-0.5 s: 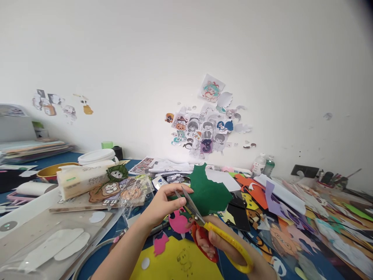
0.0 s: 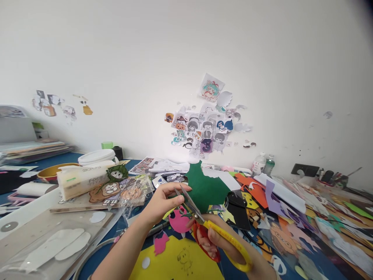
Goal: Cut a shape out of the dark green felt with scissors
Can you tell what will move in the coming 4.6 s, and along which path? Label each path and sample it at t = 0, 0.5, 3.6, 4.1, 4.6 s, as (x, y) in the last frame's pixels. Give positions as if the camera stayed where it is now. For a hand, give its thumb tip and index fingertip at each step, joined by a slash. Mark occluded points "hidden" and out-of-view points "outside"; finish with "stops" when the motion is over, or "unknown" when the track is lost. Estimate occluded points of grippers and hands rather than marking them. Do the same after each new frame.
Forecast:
dark green felt sheet: (206, 189) (204, 186) (221, 201) (222, 206) (220, 197)
left hand: (185, 197)/(189, 190) (184, 197)/(187, 190) (192, 206)/(199, 199) (194, 206)/(200, 200) (200, 195)/(199, 188)

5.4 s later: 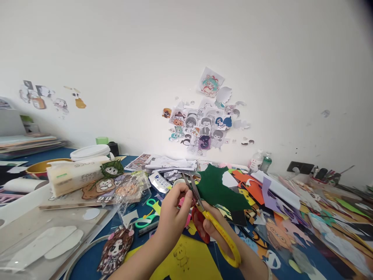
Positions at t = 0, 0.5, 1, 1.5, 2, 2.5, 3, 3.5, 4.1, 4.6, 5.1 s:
scissors with red and yellow handles: (206, 215) (207, 215) (207, 214) (208, 213) (214, 207) (212, 202) (202, 220) (193, 258) (205, 255) stops
dark green felt sheet: (220, 191) (219, 193) (216, 196) (215, 195) (192, 195) (179, 186) (168, 188) stops
left hand: (190, 191)/(191, 199) (188, 190)/(188, 200) (186, 189)/(185, 198) (185, 188)/(184, 198) (183, 183)/(181, 192) (172, 176)/(171, 183) (160, 176)/(159, 183) (173, 202)/(169, 209) (189, 216)/(182, 221) (155, 252)/(158, 234) (156, 241)/(163, 240)
right hand: (204, 220)/(189, 205) (205, 218)/(190, 208) (204, 216)/(193, 214) (203, 216)/(194, 213) (211, 206)/(197, 203) (200, 200)/(200, 191) (203, 232)/(194, 210) (202, 276)/(186, 257) (193, 217)/(191, 222) (196, 213)/(196, 217) (194, 220)/(193, 224)

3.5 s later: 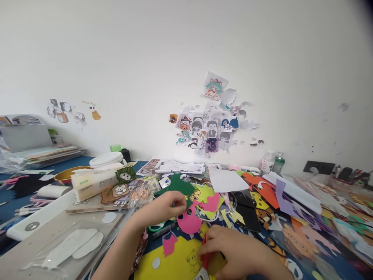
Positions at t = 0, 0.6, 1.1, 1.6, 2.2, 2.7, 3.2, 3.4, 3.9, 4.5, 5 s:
scissors with red and yellow handles: (206, 263) (219, 260) stops
small pink felt piece: (170, 244) (170, 244) (170, 244) (177, 243) (194, 222) (199, 226) (197, 229) (197, 229) (197, 229) (201, 210) (206, 200)
left hand: (184, 206)/(181, 213) (200, 220)/(193, 225) (168, 256)/(171, 237) (169, 244)/(176, 244) (194, 229)/(195, 225) (199, 226)/(194, 236) unknown
right hand: outside/(199, 261) (204, 222)/(202, 226) (207, 217)/(207, 222) (205, 224)/(204, 228) (205, 221)/(205, 226) (206, 222)/(205, 227) (205, 225)/(205, 231) (205, 219)/(206, 229) (202, 230)/(205, 234) (208, 209)/(211, 217) (212, 201)/(211, 208)

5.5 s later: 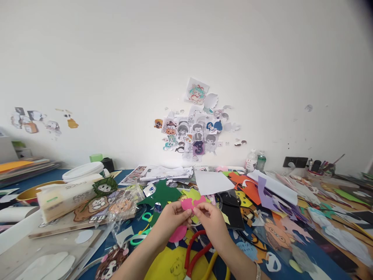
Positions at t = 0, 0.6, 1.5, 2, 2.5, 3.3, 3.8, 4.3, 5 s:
scissors with red and yellow handles: (197, 261) (197, 261) (197, 261) (197, 261) (197, 261) (190, 268) (198, 223) (219, 189) (226, 191)
small pink felt piece: (188, 205) (188, 205) (190, 207) (170, 194) (165, 258) stops
larger rounded pink felt scrap: (178, 233) (178, 233) (178, 233) (178, 233) (178, 233) (178, 233) (178, 233) (178, 233) (177, 201)
left hand: (196, 208)/(195, 215) (197, 207)/(196, 213) (196, 213)/(195, 218) (175, 198)/(171, 205) (154, 260)/(151, 256) (161, 215)/(156, 226) (159, 205)/(158, 215) (170, 211)/(165, 214) (175, 202)/(171, 212)
right hand: (195, 207)/(194, 214) (195, 206)/(194, 212) (194, 211)/(195, 217) (195, 212)/(195, 219) (194, 254)/(191, 260) outside/(195, 266) (201, 246)/(195, 223) (221, 187)/(214, 185) (228, 184)/(221, 186)

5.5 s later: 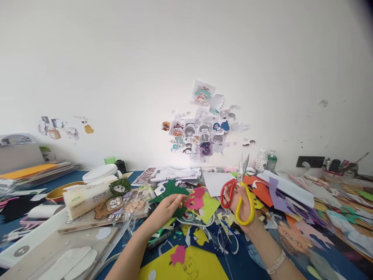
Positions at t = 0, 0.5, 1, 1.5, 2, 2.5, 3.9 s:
scissors with red and yellow handles: (239, 193) (237, 194) (234, 196) (225, 201) (225, 204) (232, 200) (230, 205)
dark green felt sheet: (173, 192) (172, 194) (174, 190) (196, 190) (210, 201) (209, 200) (204, 187)
larger rounded pink felt scrap: (195, 200) (210, 220) stops
left hand: (182, 194)/(186, 204) (178, 215)/(179, 212) (174, 189)/(175, 195) (199, 208)/(205, 213) (194, 209)/(201, 200) (187, 200)/(189, 204) (202, 203)/(191, 217)
right hand: (241, 184)/(232, 186) (236, 185)/(228, 190) (232, 187)/(227, 197) (215, 199)/(211, 195) (211, 205)/(216, 202) (222, 193)/(221, 198) (211, 204)/(218, 198)

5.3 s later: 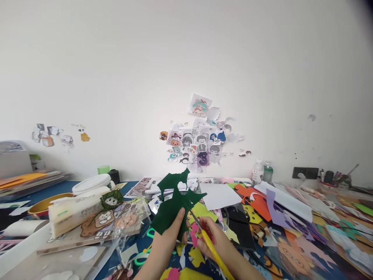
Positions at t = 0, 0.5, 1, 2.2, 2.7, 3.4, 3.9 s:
right hand: (194, 241)/(195, 224) (197, 238)/(193, 224) (198, 239)/(193, 225) (196, 242)/(197, 237) stops

